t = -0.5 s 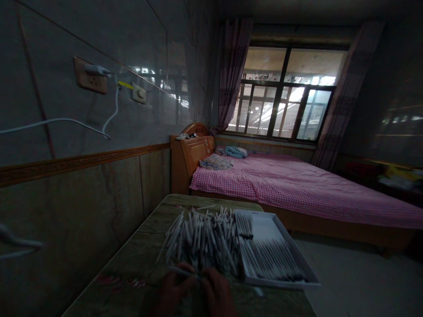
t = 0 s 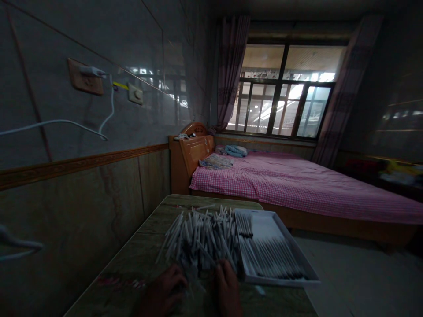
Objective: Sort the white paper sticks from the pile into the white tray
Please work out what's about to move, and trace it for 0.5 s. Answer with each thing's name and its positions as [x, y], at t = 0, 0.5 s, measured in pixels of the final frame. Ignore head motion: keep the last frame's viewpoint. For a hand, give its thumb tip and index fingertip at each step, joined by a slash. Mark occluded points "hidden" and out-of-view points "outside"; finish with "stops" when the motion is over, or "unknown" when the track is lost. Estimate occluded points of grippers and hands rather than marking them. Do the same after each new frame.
white paper stick: [208, 257] [218, 255]
left hand: [177, 297]/[185, 292] [182, 287]/[184, 288]
right hand: [218, 263]/[213, 269] [229, 259]/[223, 263]

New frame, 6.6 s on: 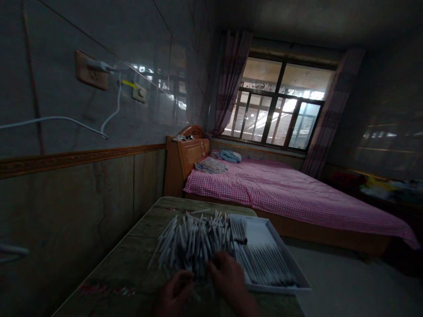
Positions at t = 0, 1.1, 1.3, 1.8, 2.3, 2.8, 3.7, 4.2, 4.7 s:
white paper stick: hidden [170, 268] [165, 268] [167, 269] [174, 271] [169, 267] [180, 276] stops
left hand: [194, 282]/[191, 278] [185, 270]/[179, 272] [177, 266]/[173, 269] [181, 269]/[175, 268] [190, 278]/[181, 276] [165, 272]/[165, 263] [186, 274]/[181, 272] [191, 279]/[187, 278] [191, 279]/[188, 278]
right hand: [212, 264]/[212, 268] [227, 287]/[218, 273] [225, 288]/[214, 281] [220, 290]/[209, 289] [215, 291]/[208, 292] [205, 289]/[198, 287] [206, 292]/[200, 288] [201, 291]/[200, 283] [200, 294]/[199, 287]

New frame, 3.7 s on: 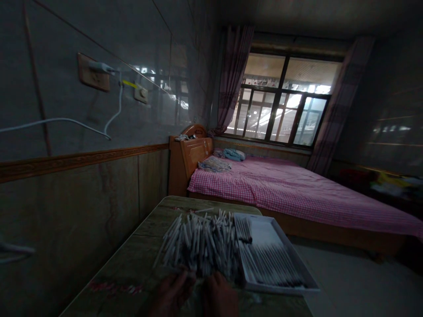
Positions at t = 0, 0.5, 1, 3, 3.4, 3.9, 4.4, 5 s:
white paper stick: [185, 275] [187, 277] [186, 277] [184, 279] [184, 279] [183, 280] [184, 280] [218, 258]
left hand: [191, 273]/[186, 271] [196, 278]/[193, 277] [196, 279]/[193, 277] [200, 282]/[195, 282] [201, 281]/[195, 283] [201, 284]/[195, 285] [203, 288]/[198, 290] [203, 256]/[210, 250]

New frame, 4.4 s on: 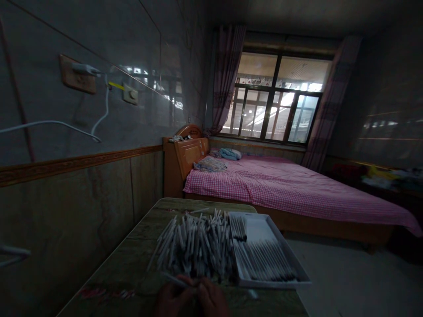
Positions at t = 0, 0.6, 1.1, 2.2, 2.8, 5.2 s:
white paper stick: [177, 281] [212, 257] [210, 258] [198, 266] [189, 274] hidden
left hand: [197, 287]/[191, 289] [198, 256]/[205, 249] [196, 257]/[201, 248] [180, 265]/[175, 263] [177, 264]/[174, 261] unknown
right hand: [199, 285]/[193, 298] [219, 264]/[215, 280] [217, 263]/[213, 280] [213, 275]/[208, 274] [211, 279]/[204, 277] unknown

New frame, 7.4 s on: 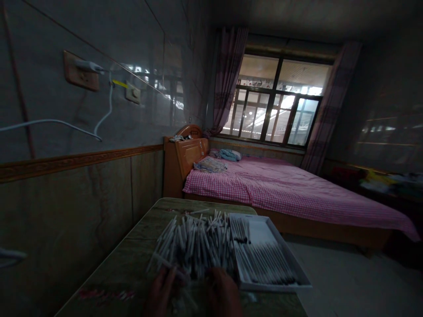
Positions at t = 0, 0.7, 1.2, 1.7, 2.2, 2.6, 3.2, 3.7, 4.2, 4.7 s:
white paper stick: [169, 266] [169, 267] [172, 270] [172, 271] [184, 279] [176, 269] [179, 274] stops
left hand: [179, 267]/[177, 269] [180, 264]/[177, 267] [180, 271]/[177, 269] [181, 271]/[179, 271] [194, 280]/[192, 281] [175, 276]/[174, 270] [187, 275]/[183, 272] [192, 278]/[185, 275] [193, 278]/[188, 276] [194, 279]/[189, 278]
right hand: [212, 289]/[204, 279] [224, 272]/[216, 270] [211, 289]/[205, 289] [209, 293]/[203, 293] [209, 285]/[206, 272] [224, 280]/[217, 272] [227, 289]/[217, 280] [212, 289]/[209, 286] [208, 290]/[206, 284] [206, 286]/[209, 285]

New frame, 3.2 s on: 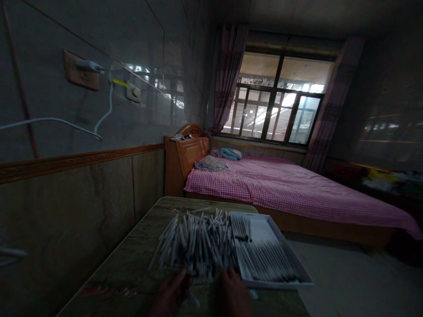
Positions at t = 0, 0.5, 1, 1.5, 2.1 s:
left hand: [189, 273]/[184, 270] [193, 276]/[187, 273] [195, 275]/[189, 273] [195, 277]/[191, 275] [201, 281]/[193, 281]
right hand: [228, 286]/[218, 278] [213, 287]/[211, 284] [210, 287]/[208, 282] [207, 283]/[210, 283] [207, 285]/[202, 278]

